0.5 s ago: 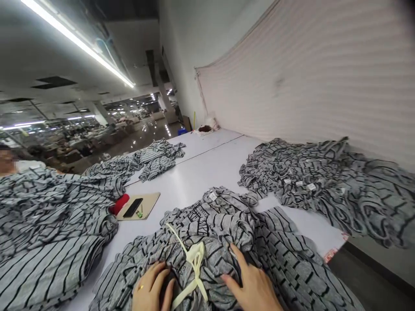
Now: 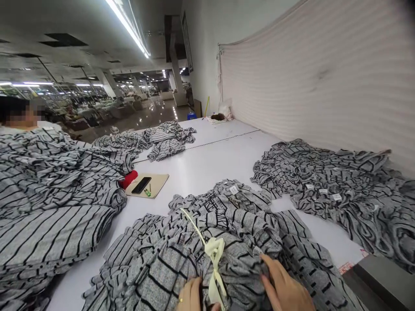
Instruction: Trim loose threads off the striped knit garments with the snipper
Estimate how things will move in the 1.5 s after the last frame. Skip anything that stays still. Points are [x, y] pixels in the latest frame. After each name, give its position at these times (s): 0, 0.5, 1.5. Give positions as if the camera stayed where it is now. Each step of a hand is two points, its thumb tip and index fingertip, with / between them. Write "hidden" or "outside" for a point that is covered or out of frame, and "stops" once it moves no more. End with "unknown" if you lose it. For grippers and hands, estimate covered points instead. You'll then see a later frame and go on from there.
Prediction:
tied bundle of gray striped garments: [217, 255] [216, 267] [219, 249]
right hand: [262, 281]/[253, 269] [269, 226]/[259, 216] [281, 218]/[273, 205]

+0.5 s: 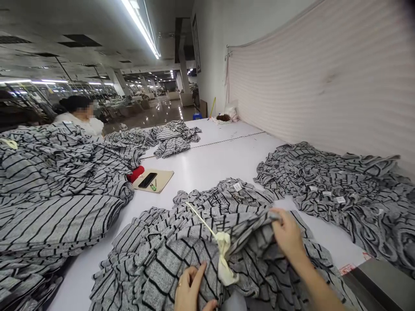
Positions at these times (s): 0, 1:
tied bundle of gray striped garments: [217, 255] [221, 237]
left hand: [207, 293]/[205, 263] [201, 250]/[203, 232]
right hand: [270, 220]/[261, 211] [281, 211]/[275, 199]

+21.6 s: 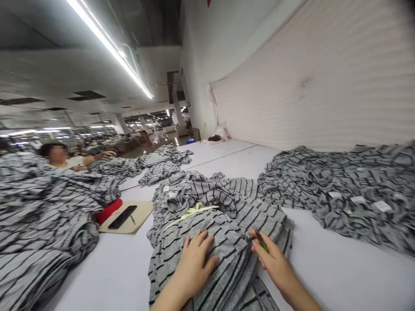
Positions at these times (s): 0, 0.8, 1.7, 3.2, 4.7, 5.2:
green thread snipper: [261, 242] [251, 250] [247, 258] [252, 254] [246, 247] [239, 248]
left hand: [216, 257]/[217, 239] [218, 256]/[224, 266] [214, 239]/[215, 235] [207, 242]/[206, 248] [215, 247]/[220, 254] [213, 247]/[218, 257]
right hand: [253, 241]/[249, 234] [249, 247]/[245, 249] [239, 256]/[233, 247] [243, 250]/[239, 250] [245, 249]/[239, 245] [231, 249]/[225, 246]

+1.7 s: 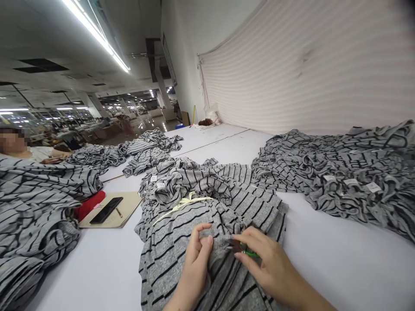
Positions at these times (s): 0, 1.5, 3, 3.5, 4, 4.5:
green thread snipper: [246, 251] [251, 246] [244, 238] [238, 241] [240, 233] [240, 237]
left hand: [210, 234]/[210, 227] [202, 239]/[200, 247] [210, 241]/[217, 249] [208, 242]/[215, 253] [207, 244]/[214, 253] [202, 246]/[209, 256]
right hand: [238, 250]/[230, 240] [242, 243]/[237, 242] [243, 240]/[236, 236] [229, 243]/[222, 241] [229, 235]/[225, 225] [230, 244]/[229, 233]

